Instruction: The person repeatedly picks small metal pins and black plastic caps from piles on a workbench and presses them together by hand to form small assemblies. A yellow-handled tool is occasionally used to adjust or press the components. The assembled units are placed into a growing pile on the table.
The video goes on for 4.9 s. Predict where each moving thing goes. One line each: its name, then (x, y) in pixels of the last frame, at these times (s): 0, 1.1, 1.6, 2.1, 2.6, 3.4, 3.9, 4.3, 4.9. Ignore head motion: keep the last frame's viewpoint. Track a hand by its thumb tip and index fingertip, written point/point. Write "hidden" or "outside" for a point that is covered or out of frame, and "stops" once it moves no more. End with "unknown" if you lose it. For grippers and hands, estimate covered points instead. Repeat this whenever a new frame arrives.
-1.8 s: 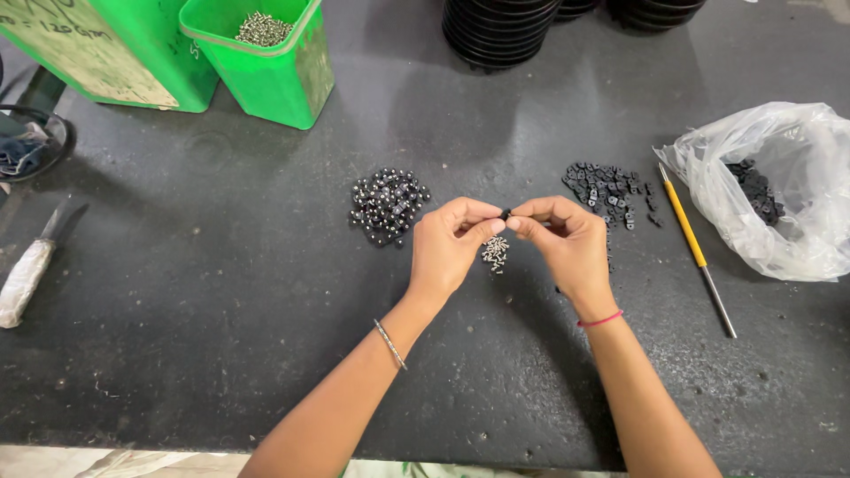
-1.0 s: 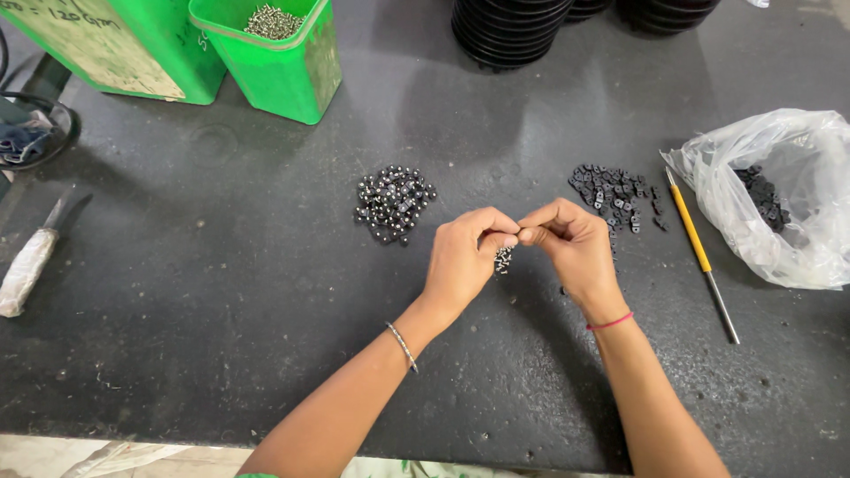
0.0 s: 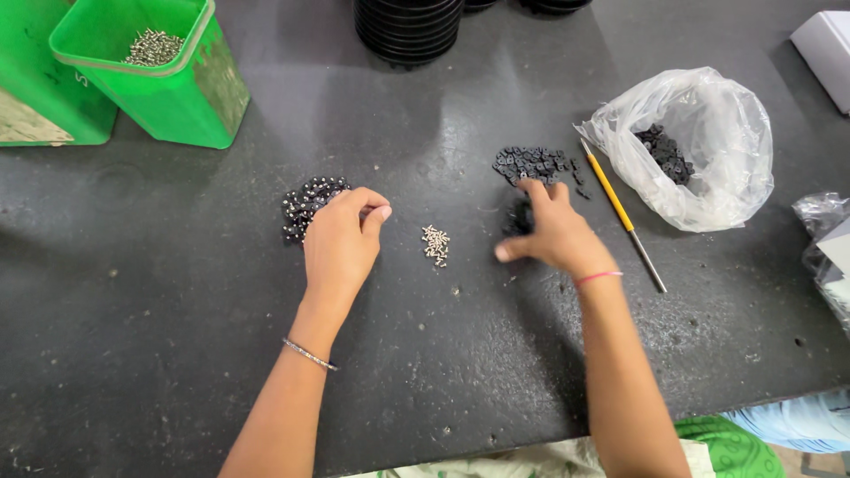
small black plastic cap: hidden (468, 218) (427, 211) (428, 211) (437, 215) (445, 210) (413, 199) (424, 206) (437, 209)
left hand: (386, 207)/(381, 207) (433, 224)/(434, 222) (423, 225)/(422, 204) (425, 222)/(423, 204) (432, 224)/(431, 216) (442, 220)/(441, 207) (413, 206)/(416, 190) (422, 214)/(425, 200) (433, 218)/(432, 212)
right hand: (503, 257)/(523, 185) (478, 215)/(474, 209) (457, 245)/(451, 230) (450, 233)/(450, 224) (446, 221)/(451, 212) (451, 209)/(450, 206) (442, 229)/(437, 218) (447, 229)/(440, 221) (452, 214)/(452, 207)

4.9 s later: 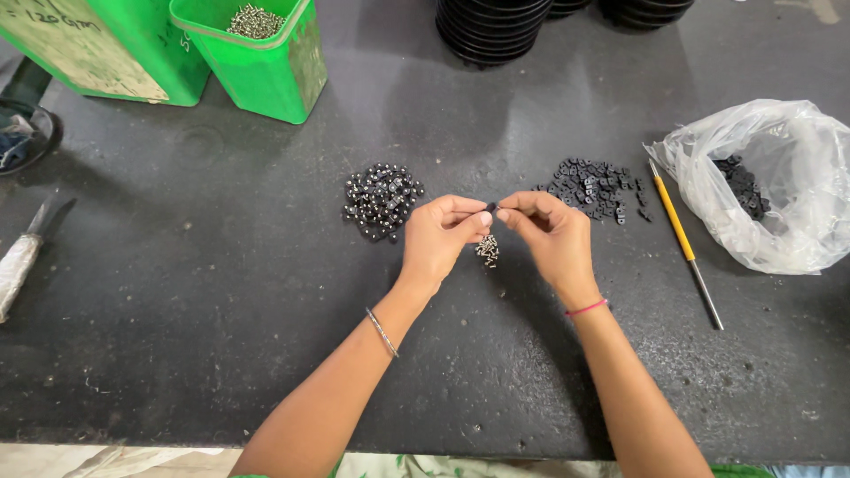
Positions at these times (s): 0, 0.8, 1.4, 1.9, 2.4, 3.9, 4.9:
small black plastic cap: (491, 207) (503, 220) (501, 219) (423, 184) hidden hidden hidden
left hand: (486, 216)/(485, 210) (494, 227)/(494, 219) (495, 225)/(495, 220) (418, 186)/(419, 182) (405, 185)/(395, 174) (475, 213)/(474, 203) (489, 214)/(490, 203)
right hand: (506, 214)/(507, 207) (508, 223)/(508, 213) (506, 219)/(509, 213) (556, 192)/(556, 173) (544, 215)/(547, 200) (493, 217)/(498, 210) (500, 212)/(498, 205)

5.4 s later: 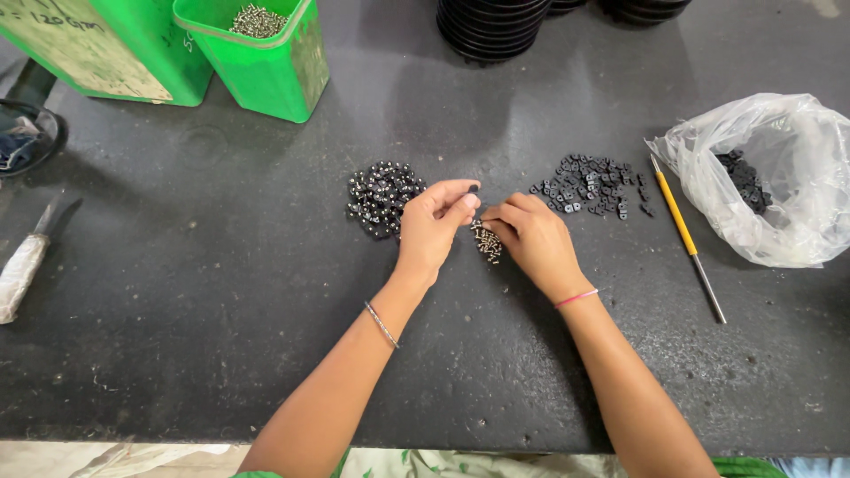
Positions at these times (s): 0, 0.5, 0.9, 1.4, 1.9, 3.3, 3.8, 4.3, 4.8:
small black plastic cap: (473, 189) (488, 202) (495, 207) (456, 182) hidden hidden hidden hidden hidden
small black plastic cap: hidden hidden hidden hidden hidden (476, 202) (476, 206) (485, 209) (492, 211)
left hand: (473, 200)/(476, 185) (483, 211)/(482, 205) (489, 216)/(488, 207) (447, 189)/(447, 181) (435, 194)/(430, 184) (466, 206)/(475, 195) (471, 210)/(476, 199) (476, 212)/(479, 202) (483, 214)/(485, 205)
right hand: (486, 227)/(488, 217) (502, 206)/(501, 200) (502, 212)/(503, 201) (550, 192)/(552, 170) (559, 208)/(552, 194) (503, 240)/(497, 226) (501, 241)/(496, 228) (511, 212)/(512, 203) (503, 218)/(502, 210)

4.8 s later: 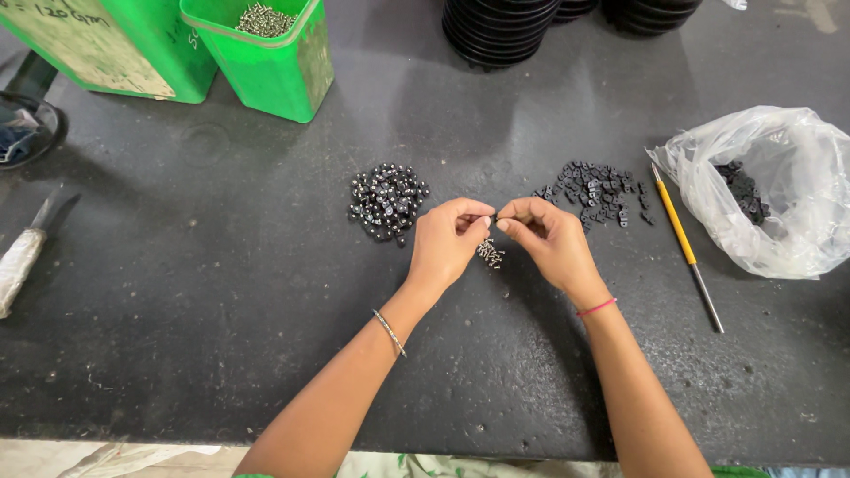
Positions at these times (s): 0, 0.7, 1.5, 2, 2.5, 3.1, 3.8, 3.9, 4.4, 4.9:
small black plastic cap: (494, 218) (502, 217) (507, 209) (506, 211) (468, 184) (495, 208) (501, 215) stops
left hand: (485, 220)/(487, 211) (496, 219)/(496, 209) (498, 212)/(497, 206) (507, 220)/(506, 206) (470, 194)/(475, 176) (491, 216)/(489, 208) (499, 221)/(494, 217) stops
right hand: (505, 225)/(503, 216) (511, 220)/(507, 206) (514, 214)/(512, 205) (513, 207)/(517, 210) (496, 244)/(492, 232) (508, 215)/(510, 208) (509, 221)/(505, 207) (509, 221)/(506, 209) (508, 217)/(510, 215) (505, 214)/(509, 212)

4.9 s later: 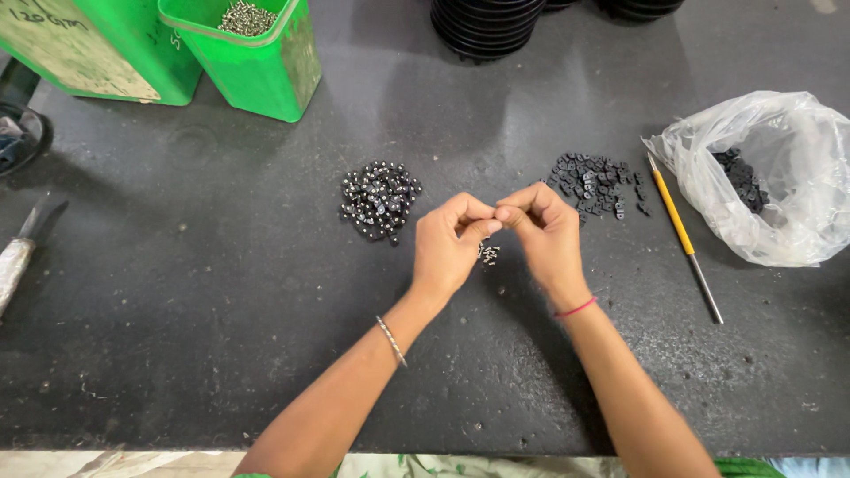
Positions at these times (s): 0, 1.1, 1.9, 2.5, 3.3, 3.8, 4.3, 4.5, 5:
small black plastic cap: hidden (480, 202) (485, 204) (496, 202) (466, 185) (482, 198) (490, 204) (490, 206) (500, 208)
left hand: (496, 220)/(493, 215) (477, 208)/(471, 203) (475, 201)/(479, 199) (486, 204)/(488, 201) (467, 191)/(468, 185) (479, 209)/(477, 198) (485, 214)/(484, 208) (486, 216)/(484, 208) (492, 216)/(493, 209)
right hand: (500, 210)/(503, 208) (501, 223)/(497, 211) (497, 211)/(504, 204) (503, 208)/(505, 199) (483, 227)/(478, 213) (503, 209)/(504, 199) (500, 210)/(500, 203) (500, 210)/(500, 203) (506, 212)/(503, 202)

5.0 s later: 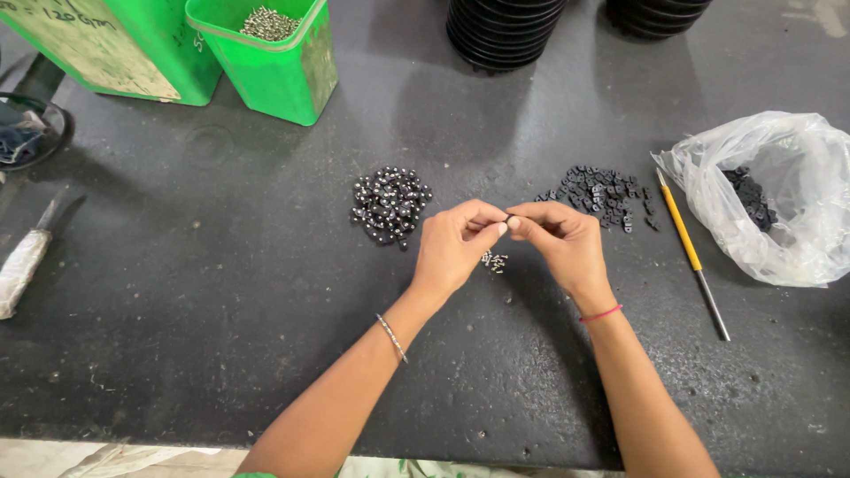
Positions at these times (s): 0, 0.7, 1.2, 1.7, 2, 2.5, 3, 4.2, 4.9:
small black plastic cap: hidden hidden (493, 221) (475, 202) (482, 209) (495, 214) (497, 217) (466, 189) (491, 208)
left hand: (501, 226)/(501, 218) (399, 204)/(396, 190) (492, 227)/(491, 210) (470, 205)/(469, 195) (478, 215)/(477, 203) (486, 221)/(485, 211) (491, 224)/(489, 215) (469, 200)/(471, 188) (489, 217)/(485, 211)
right hand: (515, 221)/(512, 211) (566, 214)/(567, 202) (506, 226)/(505, 219) (491, 239)/(487, 231) (511, 217)/(513, 212) (509, 216)/(506, 210) (505, 219)/(504, 212) (483, 234)/(472, 224) (512, 214)/(514, 209)

